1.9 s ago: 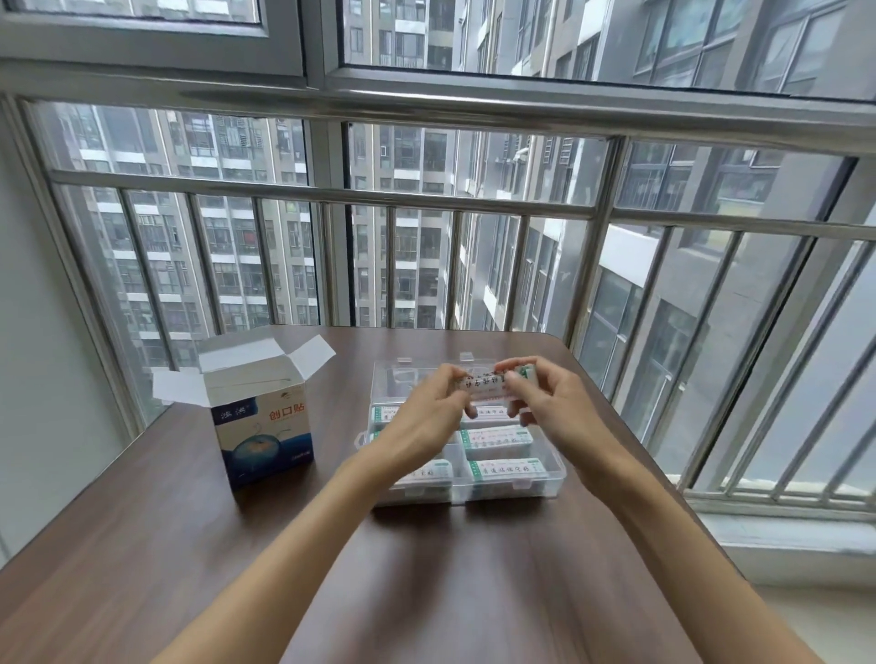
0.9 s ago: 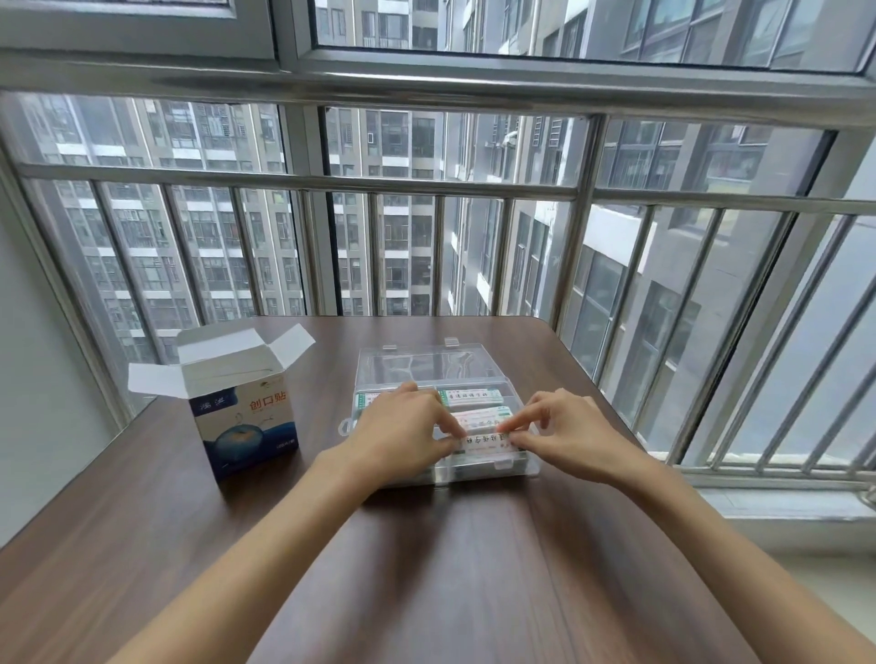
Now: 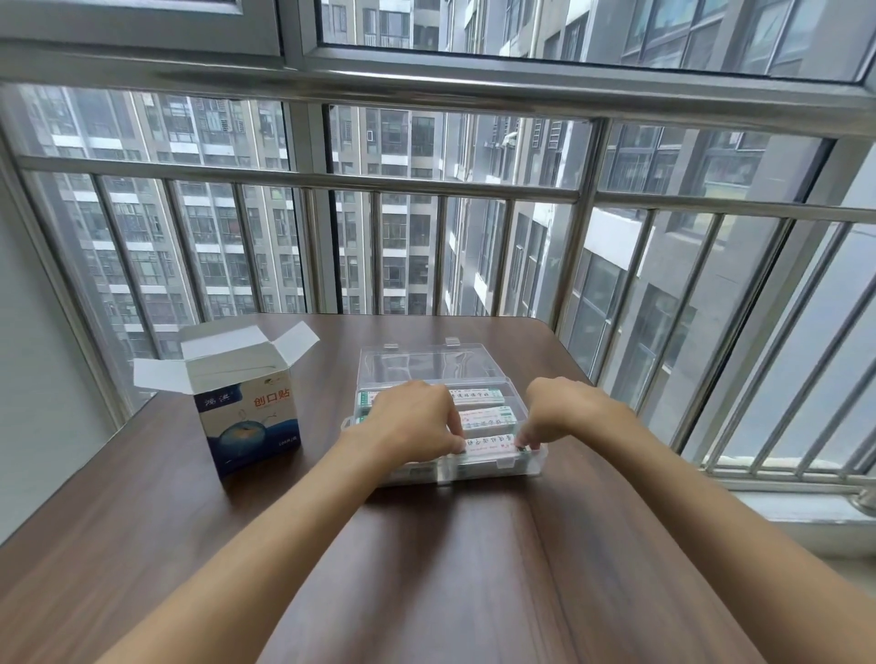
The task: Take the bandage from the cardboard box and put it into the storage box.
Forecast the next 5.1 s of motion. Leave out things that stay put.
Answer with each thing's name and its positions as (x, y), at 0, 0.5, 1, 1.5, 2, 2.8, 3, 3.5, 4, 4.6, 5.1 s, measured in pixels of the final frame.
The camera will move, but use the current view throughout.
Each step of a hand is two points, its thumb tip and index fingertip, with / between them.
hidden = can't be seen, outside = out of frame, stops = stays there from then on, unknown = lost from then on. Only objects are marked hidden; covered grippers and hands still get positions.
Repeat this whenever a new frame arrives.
blue and white cardboard bandage box: (245, 411) (245, 411) (233, 408) (231, 400) (199, 394) (193, 409) (193, 409) (193, 409) (193, 409) (196, 401) (211, 392)
white and green wrapped bandage: hidden hidden hidden hidden hidden (389, 380) (400, 397) (391, 412) (397, 422) stops
left hand: (467, 432)/(467, 427) (408, 363)/(410, 364) (201, 370)/(209, 352) (215, 417)/(223, 357) (228, 415)/(236, 347) (205, 341)/(171, 297) (313, 359)/(324, 351) (373, 399)/(384, 397) (358, 406)/(375, 393) (204, 374)/(206, 361) (221, 407)/(235, 364)
right hand: (518, 440)/(527, 428) (478, 375)/(489, 380) (278, 386)/(284, 378) (290, 411)/(264, 403) (255, 362)/(252, 363) (387, 385)/(366, 355) (391, 394)/(378, 378) (398, 406)/(397, 390) (396, 406)/(396, 385) (286, 410)/(292, 416) (260, 422)/(261, 411)

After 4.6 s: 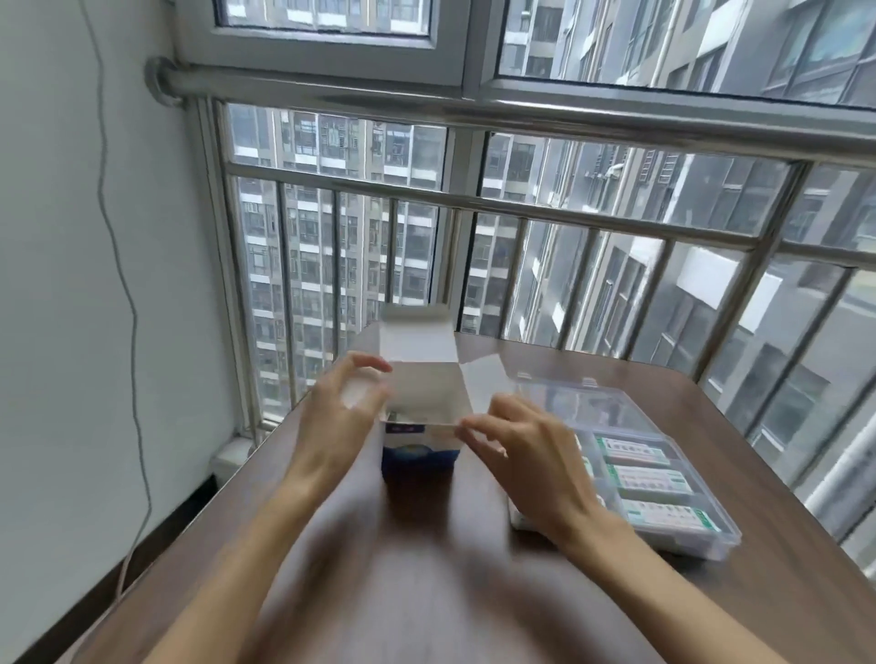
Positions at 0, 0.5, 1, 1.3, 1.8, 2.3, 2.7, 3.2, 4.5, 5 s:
blue and white cardboard bandage box: (422, 415) (433, 408) (418, 397) (407, 426) stops
bunch of white and green bandages: hidden hidden hidden (423, 373) (480, 377) (584, 408) (597, 412) (591, 414) (554, 407) (565, 417)
white and green wrapped bandage: hidden hidden hidden hidden hidden hidden hidden (618, 415) (646, 475) (645, 475)
left hand: (391, 381)/(396, 370) (406, 417)/(425, 378) (392, 400)/(414, 371) (369, 371)/(388, 347) (450, 328)/(454, 330) (587, 382)/(592, 393) (606, 400)/(601, 415) (603, 402)/(603, 417) (559, 386)/(562, 405) (573, 396)/(576, 413)
right hand: (460, 432)/(464, 438) (427, 436)/(423, 425) (418, 418)/(420, 412) (431, 373)/(420, 371) (480, 379)/(457, 369) (586, 404)/(579, 400) (611, 412)/(604, 408) (609, 414)/(602, 409) (644, 466)/(629, 455) (663, 458)/(655, 451)

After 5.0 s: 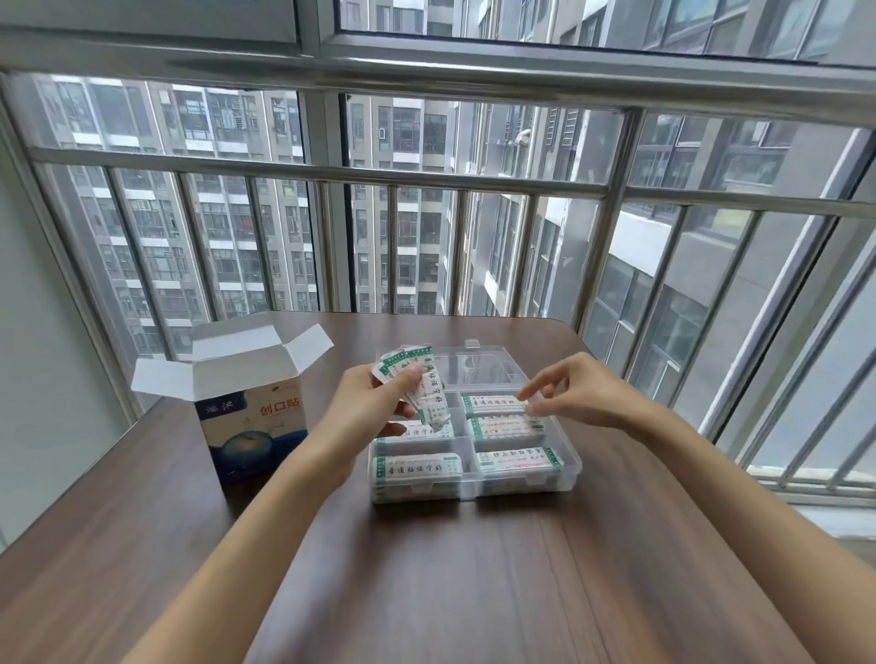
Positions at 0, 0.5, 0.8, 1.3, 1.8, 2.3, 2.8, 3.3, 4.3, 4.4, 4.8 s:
bunch of white and green bandages: (415, 383) (431, 384) (430, 376) (423, 377) (343, 376) (340, 380) (345, 385) (393, 378) (427, 409) (428, 407) (488, 390)
white and green wrapped bandage: hidden hidden (459, 370) (459, 375) (418, 369) (404, 399) stops
left hand: (421, 361)/(425, 378) (444, 371)/(446, 384) (437, 377)/(443, 381) (423, 368)/(429, 377) (343, 363)/(352, 365) (341, 368)/(347, 369) (345, 369)/(349, 373) (372, 379)/(379, 374) (402, 397)/(425, 390) (403, 396)/(422, 392) (471, 381)/(468, 371)
right hand: (520, 407)/(514, 400) (455, 372)/(460, 381) (452, 380)/(456, 377) (449, 380)/(450, 374) (433, 376)/(418, 365) (408, 398)/(400, 389) (398, 375)/(402, 365) (405, 389)/(406, 376) (425, 412)/(435, 396) (433, 403)/(438, 381) (506, 389)/(494, 374)

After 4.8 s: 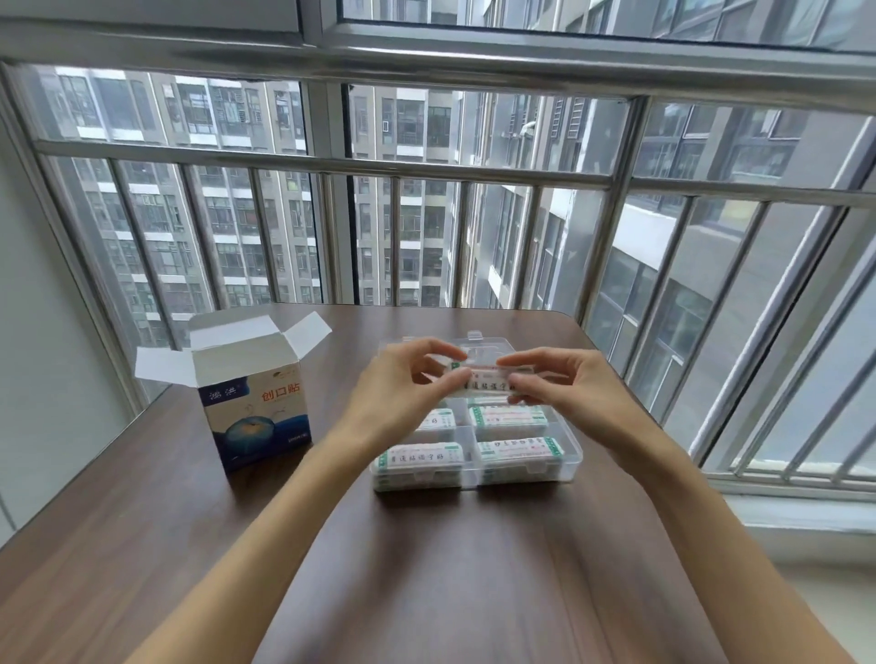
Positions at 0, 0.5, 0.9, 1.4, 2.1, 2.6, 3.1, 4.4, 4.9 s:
blue and white cardboard bandage box: (255, 407) (255, 407) (255, 407) (255, 407) (263, 405) (274, 398) (274, 388) (270, 400) (284, 404)
bunch of white and green bandages: (490, 379) (514, 441) (519, 449) (521, 449) (524, 450) (524, 450) (524, 450) hidden hidden
left hand: (473, 371)/(470, 361) (503, 431)/(499, 426) (505, 438)/(505, 433) (497, 443)/(505, 430) (209, 372)/(162, 355) (212, 393)/(224, 366) (203, 385)/(220, 359) (195, 365)/(221, 347) (223, 335)/(214, 338)
right hand: (509, 379)/(496, 365) (531, 435)/(524, 425) (536, 436)/(528, 429) (546, 443)/(573, 436) (308, 389)/(290, 332) (334, 443)/(311, 421) (273, 436)/(277, 437) (244, 441)/(293, 442) (288, 325)/(293, 325)

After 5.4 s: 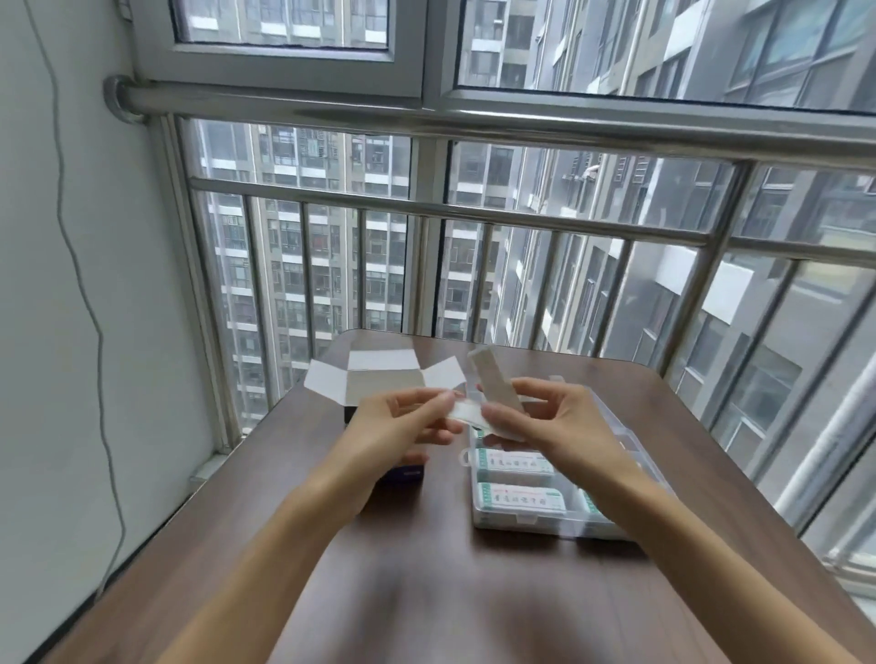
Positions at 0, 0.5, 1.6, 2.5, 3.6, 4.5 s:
blue and white cardboard bandage box: (383, 400) (383, 400) (383, 400) (383, 400) (389, 402) (398, 409)
small bunch of wrapped bandages: (486, 397) (546, 478) (600, 434) (599, 445) (585, 443) (585, 443)
left hand: (456, 395)/(463, 397) (519, 450)/(539, 449) (583, 428)/(582, 423) (571, 437)/(580, 438) (374, 393)/(381, 386) (362, 385)/(370, 378)
right hand: (483, 407)/(474, 389) (572, 468)/(538, 452) (606, 434)/(600, 427) (608, 445)/(628, 438) (408, 421)/(404, 421) (393, 470)/(384, 435)

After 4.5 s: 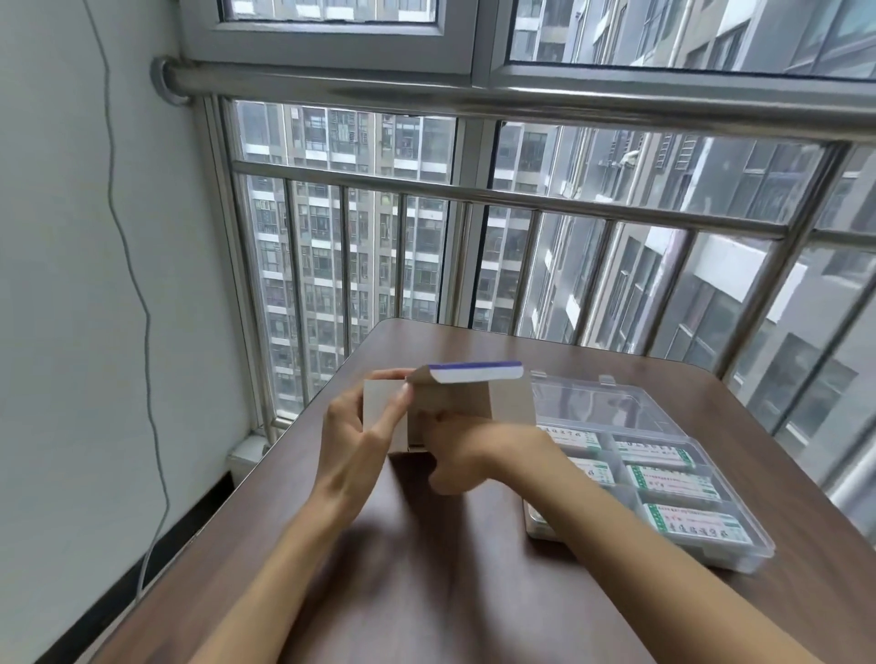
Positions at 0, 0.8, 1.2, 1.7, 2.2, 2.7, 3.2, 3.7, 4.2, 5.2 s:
blue and white cardboard bandage box: (446, 407) (431, 419) (438, 437) (434, 429) (444, 433) stops
small bunch of wrapped bandages: hidden hidden (421, 398) (454, 349) (554, 345) (611, 424) (628, 469) (610, 430) (662, 411) (651, 448)
left hand: (411, 380)/(420, 373) (394, 379)/(398, 370) (397, 383)/(410, 358) (390, 360)/(365, 333) (551, 345)/(526, 352) (600, 430)/(623, 437) (614, 447)/(645, 463) (595, 412)/(629, 408) (639, 400)/(670, 391) (644, 430)/(629, 425)
right hand: (438, 469)/(427, 431) (417, 440)/(440, 448) (432, 417)/(420, 401) (464, 339)/(461, 327) (557, 348)/(553, 337) (636, 422)/(623, 411) (633, 422)/(631, 412) (623, 449)/(599, 413) (673, 421)/(651, 407) (649, 439)/(647, 436)

